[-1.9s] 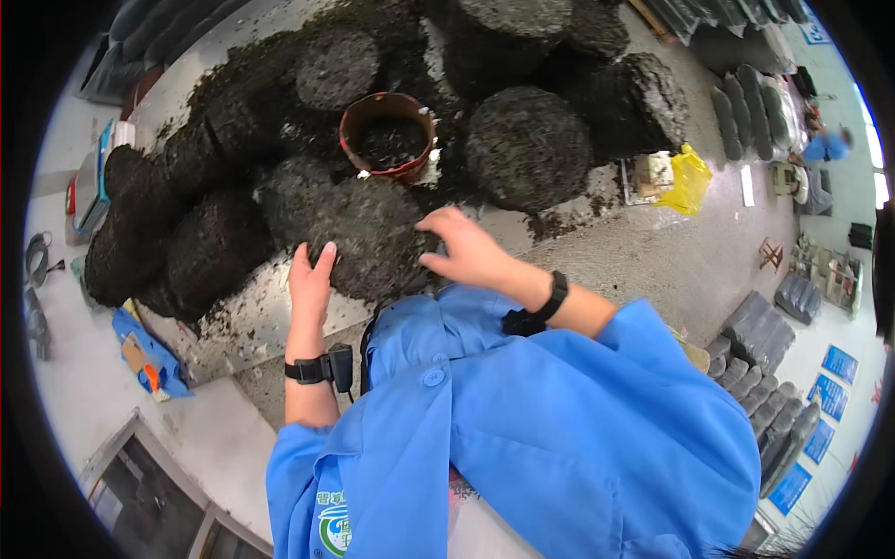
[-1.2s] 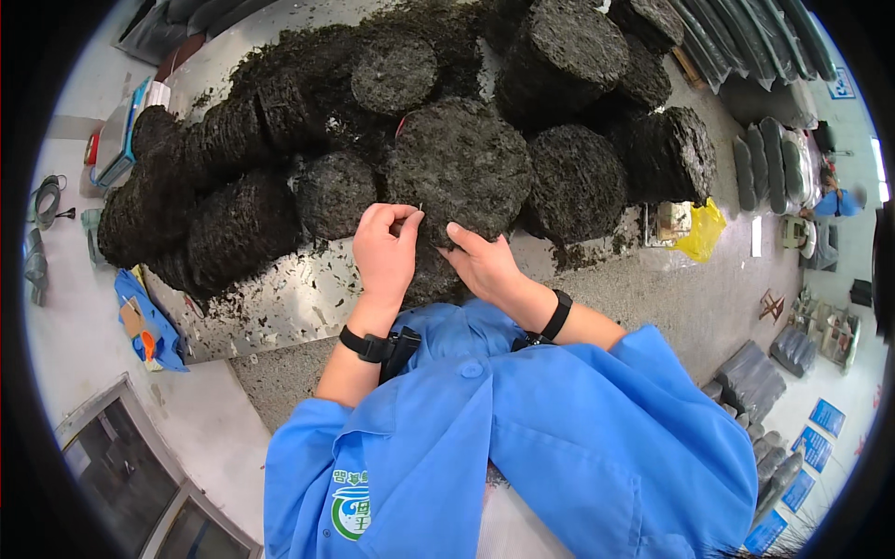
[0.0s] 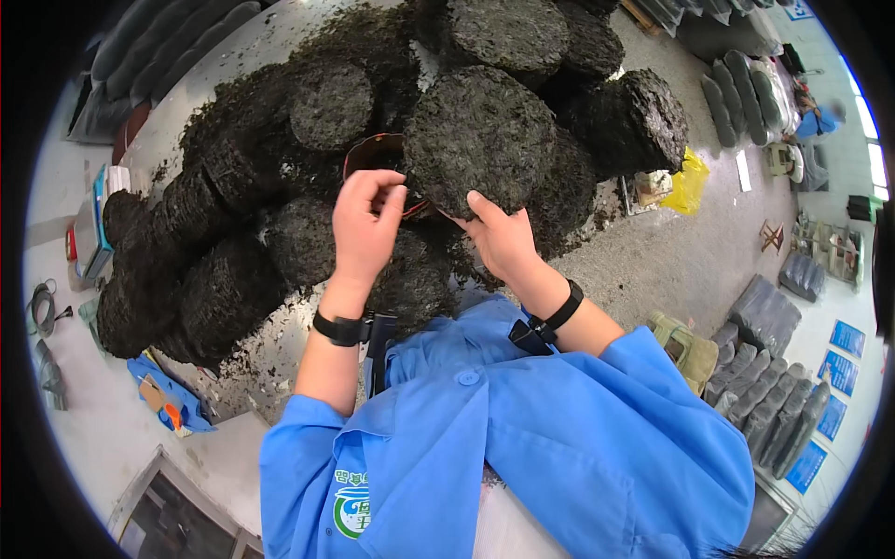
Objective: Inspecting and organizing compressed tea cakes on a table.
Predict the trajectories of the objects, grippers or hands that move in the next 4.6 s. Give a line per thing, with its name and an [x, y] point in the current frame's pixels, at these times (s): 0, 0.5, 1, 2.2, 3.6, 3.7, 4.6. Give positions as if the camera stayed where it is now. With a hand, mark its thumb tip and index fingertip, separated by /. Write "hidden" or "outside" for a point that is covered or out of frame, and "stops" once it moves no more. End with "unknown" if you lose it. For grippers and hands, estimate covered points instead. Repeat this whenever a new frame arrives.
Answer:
round dark compressed cake: [478, 143] [447, 133] [398, 146] [411, 273] [391, 195] [392, 194] [528, 182]
left hand: [399, 191]/[397, 185] [401, 183]/[397, 181] [375, 168]/[363, 155] [402, 242]/[407, 233] [406, 236]/[404, 234] [405, 239]/[405, 235] [360, 289]/[334, 270]
right hand: [470, 195]/[471, 171] [443, 188]/[441, 172] [445, 184]/[427, 144] [431, 243]/[423, 234] [428, 211]/[421, 197] [428, 213]/[420, 199] [463, 297]/[466, 268]

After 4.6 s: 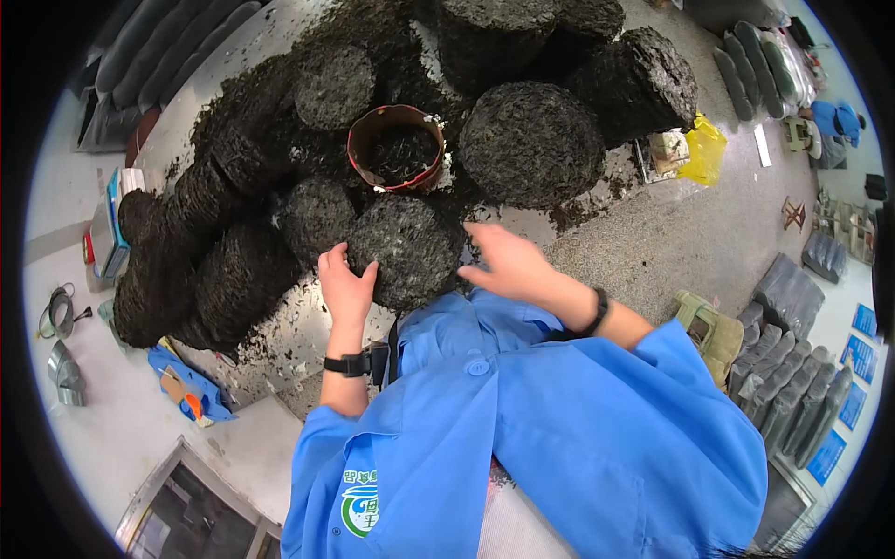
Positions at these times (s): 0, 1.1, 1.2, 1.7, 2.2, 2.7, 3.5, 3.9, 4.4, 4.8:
round dark compressed cake: [404, 252] [379, 206] [377, 204] [394, 207] [395, 205] [396, 216] [371, 210] [353, 175] [457, 183] [527, 143]
round dark compressed cake: hidden [411, 279] [411, 279] [411, 279] [411, 279] [411, 279] [411, 279] [411, 279] [411, 279] [409, 252]
left hand: [370, 263]/[343, 246] [347, 208]/[336, 192] [355, 201]/[349, 186] [368, 187]/[365, 183] [382, 180]/[381, 174] [403, 173]/[403, 166] [296, 160]/[301, 163] [312, 199]/[313, 182] [361, 229]/[368, 206] [390, 267]/[350, 245]
right hand: [472, 264]/[475, 234] [414, 207]/[401, 183] [412, 203]/[397, 180] [417, 207]/[398, 184] [414, 201]/[397, 180] [403, 200]/[391, 179] [408, 203]/[397, 182] [402, 216]/[367, 179] [509, 180]/[502, 154] [618, 135]/[654, 109]

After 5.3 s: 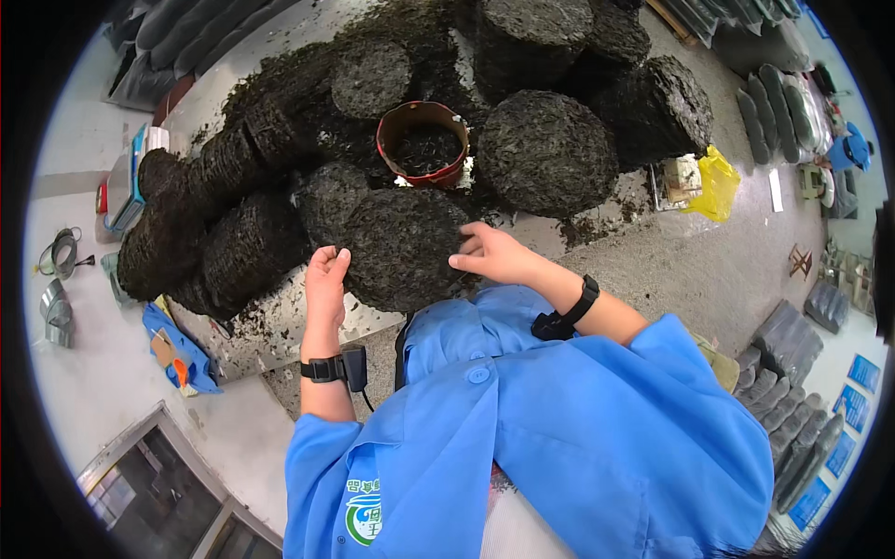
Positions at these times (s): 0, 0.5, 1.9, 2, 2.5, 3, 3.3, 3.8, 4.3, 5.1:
round dark compressed cake: [406, 249] [413, 219] [564, 142] stops
round dark compressed cake: hidden hidden [423, 244] [424, 243] [416, 243] [421, 236] [419, 244] [429, 246] [444, 242] [427, 240]
left hand: [344, 249]/[340, 247] [348, 230]/[324, 220] [401, 261]/[367, 229] [403, 261]/[369, 230] [368, 251]/[346, 239] [396, 219]/[365, 197] [398, 254]/[357, 236] [384, 249]/[363, 241] [409, 211]/[406, 210] [394, 256]/[366, 247]
right hand: [456, 263]/[468, 232] [451, 222]/[436, 203] [517, 281]/[516, 231] [474, 286]/[483, 258] [499, 221]/[506, 182] [555, 213]/[566, 158] [559, 207]/[565, 151] stops

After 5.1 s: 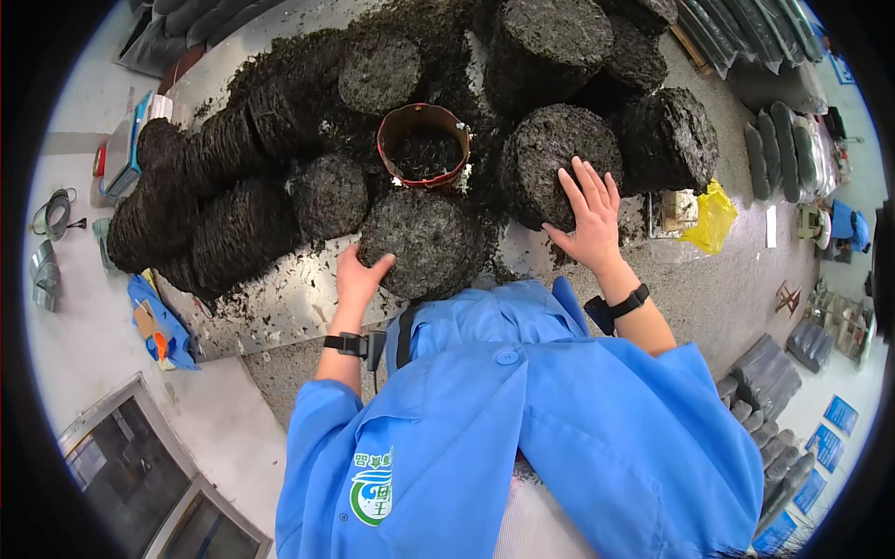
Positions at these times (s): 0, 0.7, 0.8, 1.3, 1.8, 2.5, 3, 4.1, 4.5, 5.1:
round dark compressed cake: [417, 243] [509, 145] [544, 151] [560, 158] [551, 160] [540, 157] [552, 156] stops
left hand: [382, 255]/[356, 243] [498, 222]/[498, 228] [540, 214]/[542, 218] [448, 261]/[442, 229] [533, 203]/[530, 198] [515, 195]/[513, 195] [533, 193]/[529, 192] [513, 184]/[511, 182] [455, 229]/[458, 191] [566, 208]/[578, 177]
right hand: [552, 225]/[564, 171] [614, 168]/[593, 155] [631, 160]/[602, 152] [612, 169]/[613, 149] [600, 180]/[618, 157] [582, 167]/[595, 152] [596, 167]/[611, 150] [598, 166]/[611, 154] [592, 167]/[604, 157] [594, 162]/[606, 150]

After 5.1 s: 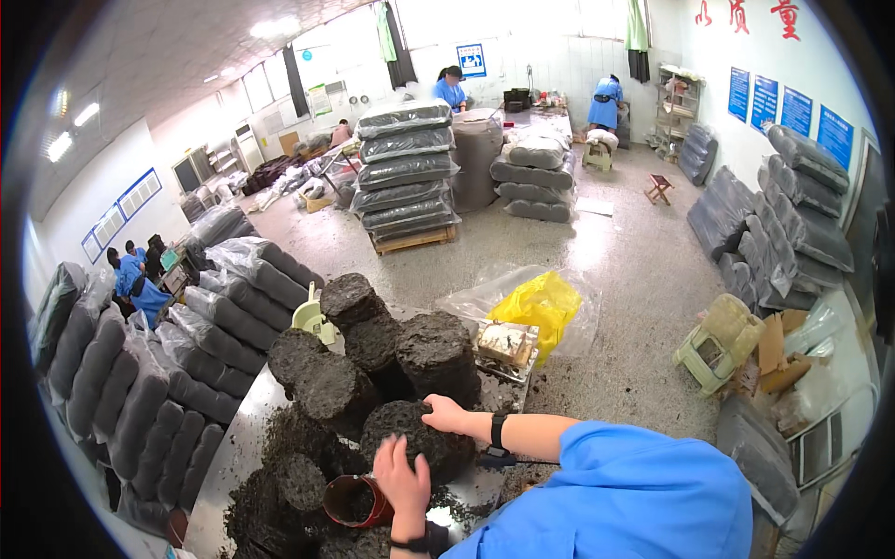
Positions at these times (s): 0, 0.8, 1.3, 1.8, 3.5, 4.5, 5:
left hand: [423, 460]/[405, 444] [438, 435]/[411, 414] unknown
right hand: [423, 417]/[424, 402] [645, 463]/[640, 465] [657, 393]/[655, 361] outside/[593, 558] [640, 508]/[651, 491] [634, 512]/[645, 498] [682, 434]/[688, 411]

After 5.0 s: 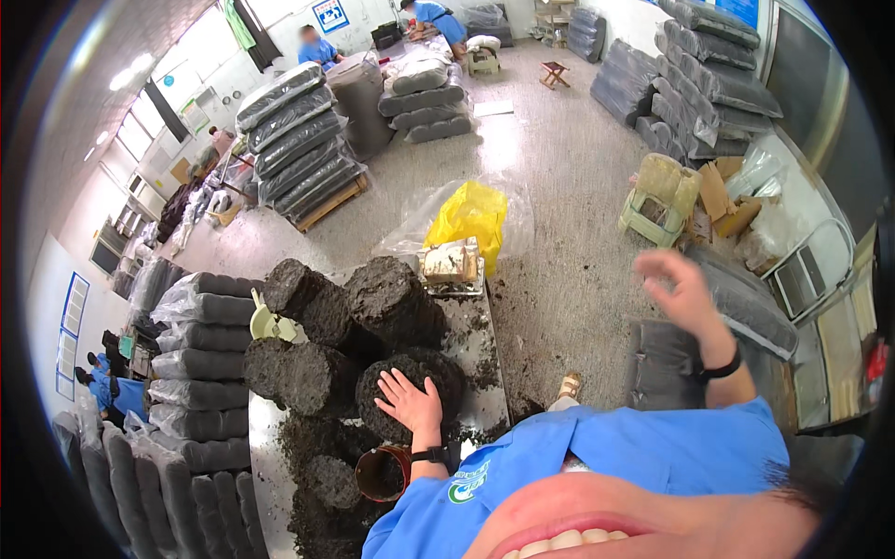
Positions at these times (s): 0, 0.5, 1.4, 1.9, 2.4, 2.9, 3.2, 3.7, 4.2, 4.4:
left hand: [428, 381]/[392, 370] [426, 383]/[392, 373] [422, 391]/[385, 387] [431, 387]/[399, 386] [446, 410]/[404, 406] [447, 389]/[406, 383] [450, 385]/[410, 381] [452, 383]/[413, 378] [445, 381]/[416, 374] [456, 381]/[416, 376]
right hand: [651, 293]/[648, 269] [677, 533]/[727, 539] [571, 280]/[537, 267] [464, 334]/[467, 342] [452, 343]/[453, 358] [412, 362]/[409, 356] [418, 364]/[418, 358] [414, 355]/[416, 349] [370, 452]/[354, 448] [427, 327]/[430, 333]

